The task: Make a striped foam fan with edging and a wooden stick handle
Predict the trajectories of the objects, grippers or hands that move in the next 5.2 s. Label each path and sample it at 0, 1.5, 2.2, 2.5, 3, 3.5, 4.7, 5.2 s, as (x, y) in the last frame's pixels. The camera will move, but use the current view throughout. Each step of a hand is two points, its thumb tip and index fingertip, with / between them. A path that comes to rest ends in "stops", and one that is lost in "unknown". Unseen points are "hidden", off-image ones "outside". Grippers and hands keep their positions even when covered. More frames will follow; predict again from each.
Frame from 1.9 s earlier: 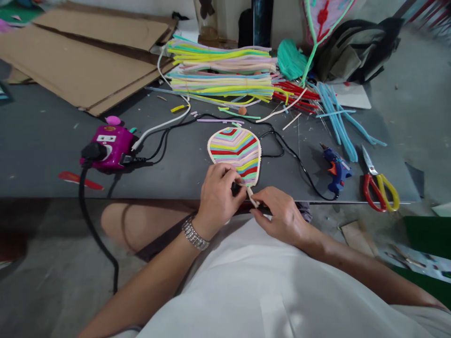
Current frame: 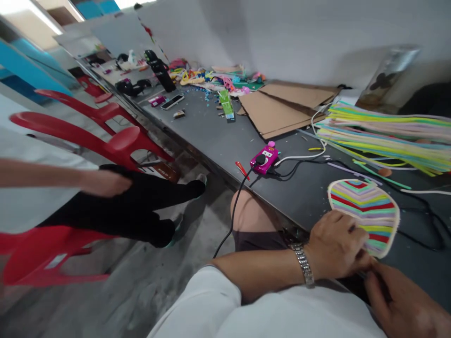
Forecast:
left hand: (368, 250)/(361, 246) (353, 233)/(360, 238) (344, 225)/(336, 238) (345, 228)/(354, 231) (353, 236)/(350, 235) (352, 237)/(351, 237) (435, 323)/(437, 316) outside
right hand: (364, 275)/(363, 272) (375, 273)/(363, 269) (374, 272)/(361, 266) (374, 272)/(361, 263) (374, 271)/(360, 264) (372, 270)/(359, 258) (373, 281)/(361, 262) unknown

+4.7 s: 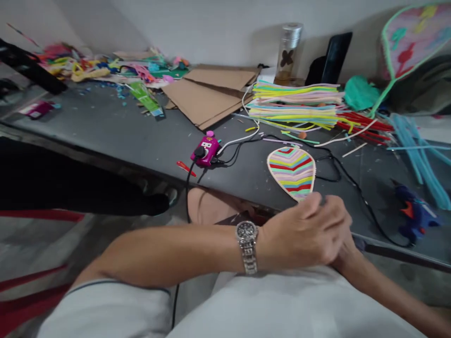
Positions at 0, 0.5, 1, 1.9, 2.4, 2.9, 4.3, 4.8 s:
left hand: (332, 233)/(334, 227) (348, 267)/(347, 258) (308, 220)/(301, 220) (193, 119)/(223, 156) (90, 115)/(119, 140) (60, 128)/(103, 148) (254, 129)/(256, 132) (291, 195)/(293, 198)

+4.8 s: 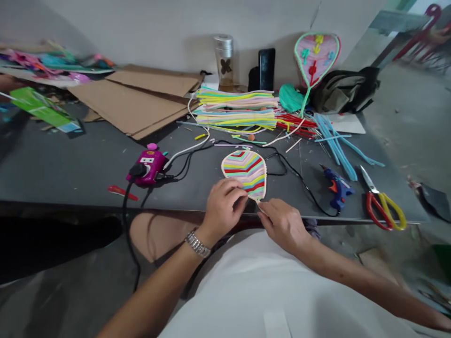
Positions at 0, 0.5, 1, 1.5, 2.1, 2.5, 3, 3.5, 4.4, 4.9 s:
striped leaf-shaped fan: (245, 173) (245, 172) (245, 172) (248, 169) (250, 154) (243, 158) (248, 144) (274, 118) (271, 136) (282, 130)
left hand: (245, 196)/(247, 198) (252, 196)/(249, 198) (251, 197)/(251, 195) (221, 191)/(221, 188) (224, 175)/(227, 174) (251, 164)/(254, 171) (211, 175)/(216, 182) (151, 161)/(152, 171) (223, 122)/(225, 110) unknown
right hand: (263, 212)/(261, 214) (263, 210)/(261, 212) (264, 211)/(261, 215) (276, 200)/(273, 205) (282, 165)/(282, 172) (276, 169)/(275, 179) (286, 155)/(285, 163) (310, 162)/(306, 167) (305, 175)/(301, 181) (313, 173)/(308, 178)

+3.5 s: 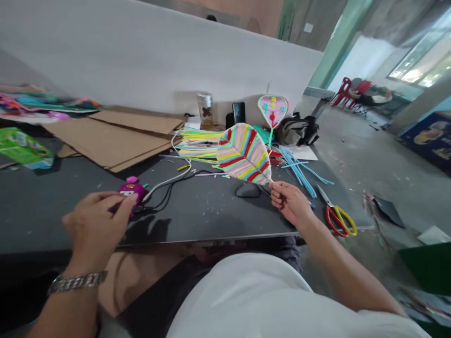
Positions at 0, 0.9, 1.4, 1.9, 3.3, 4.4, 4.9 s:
striped leaf-shaped fan: (244, 154) (242, 167) (252, 162) (265, 160) (265, 165) (273, 165) (262, 173)
left hand: (134, 195)/(132, 204) (204, 158)/(205, 149) unknown
right hand: (271, 185)/(271, 189) (270, 195)/(269, 201) (276, 194)/(275, 198) (284, 192)/(283, 195) (284, 198)/(283, 202) (288, 199)/(287, 203) (281, 203)/(280, 207)

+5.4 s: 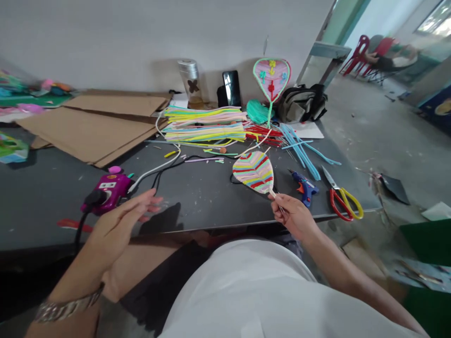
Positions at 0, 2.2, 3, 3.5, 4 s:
left hand: (150, 200)/(156, 192) (199, 206)/(199, 178) (201, 199)/(199, 194) (209, 198)/(208, 195) (243, 192)/(242, 190)
right hand: (274, 197)/(270, 199) (172, 209)/(163, 204) (275, 201)/(276, 206) (270, 203)/(271, 204) (263, 200)/(267, 201)

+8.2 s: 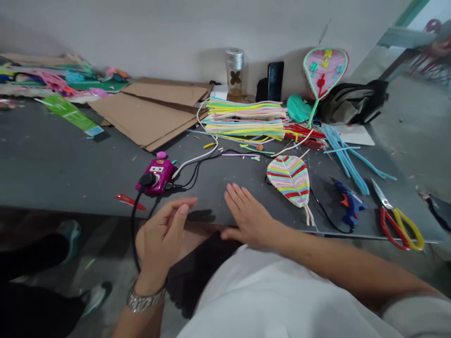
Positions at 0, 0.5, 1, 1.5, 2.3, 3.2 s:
left hand: (186, 203)/(193, 200) (182, 204)/(187, 201) (193, 209)/(199, 205) (197, 213)/(203, 209) (204, 218)/(209, 216) (236, 206)/(238, 211)
right hand: (219, 232)/(225, 192) (202, 247)/(205, 202) (210, 219)/(215, 187) (205, 217)/(214, 185) (264, 232)/(254, 230) unknown

